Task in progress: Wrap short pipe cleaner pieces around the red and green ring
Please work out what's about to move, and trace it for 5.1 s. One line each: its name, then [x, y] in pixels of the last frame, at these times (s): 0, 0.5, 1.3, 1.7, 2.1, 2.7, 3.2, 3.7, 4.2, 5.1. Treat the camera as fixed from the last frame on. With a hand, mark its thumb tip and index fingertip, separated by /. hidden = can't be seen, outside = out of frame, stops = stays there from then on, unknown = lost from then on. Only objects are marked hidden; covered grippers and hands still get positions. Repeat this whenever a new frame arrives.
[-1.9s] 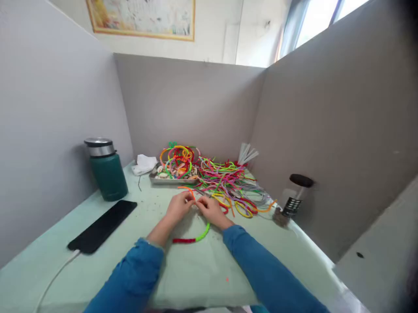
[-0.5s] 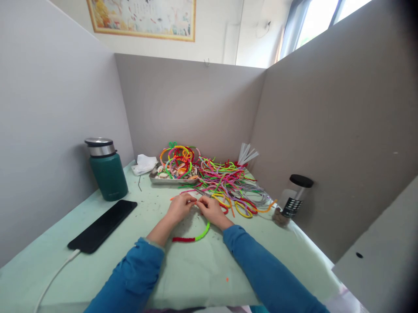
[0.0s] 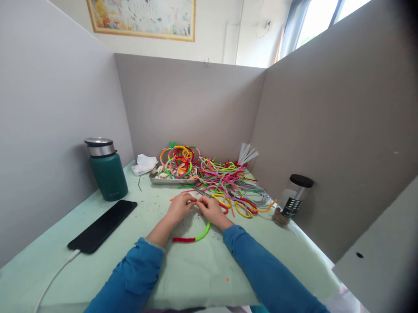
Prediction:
short orange pipe cleaner: [184, 200] [184, 201] [183, 202] [188, 206] [190, 210] [188, 217] [188, 217] [187, 223] [187, 221] [188, 218]
left hand: [195, 202]/[197, 202] [195, 202]/[195, 203] [193, 204]/[194, 205] [194, 204]/[194, 208] stops

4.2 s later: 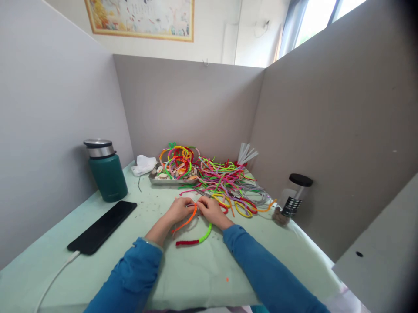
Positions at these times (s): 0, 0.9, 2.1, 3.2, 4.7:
short orange pipe cleaner: [187, 222] [188, 218] [183, 203] [185, 193] [188, 194]

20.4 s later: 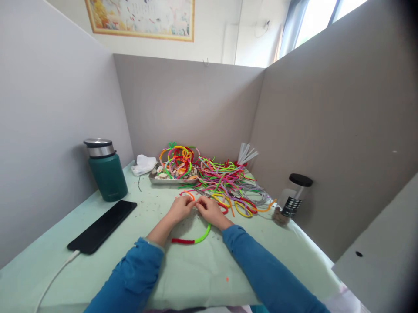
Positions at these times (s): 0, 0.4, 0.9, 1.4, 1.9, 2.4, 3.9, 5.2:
left hand: [194, 201]/[191, 207] [194, 200]/[193, 205] [193, 200]/[193, 201] [194, 201]/[195, 200] [193, 201]/[194, 199] [193, 200]/[194, 200] [195, 201]/[197, 200] [194, 202]/[195, 204]

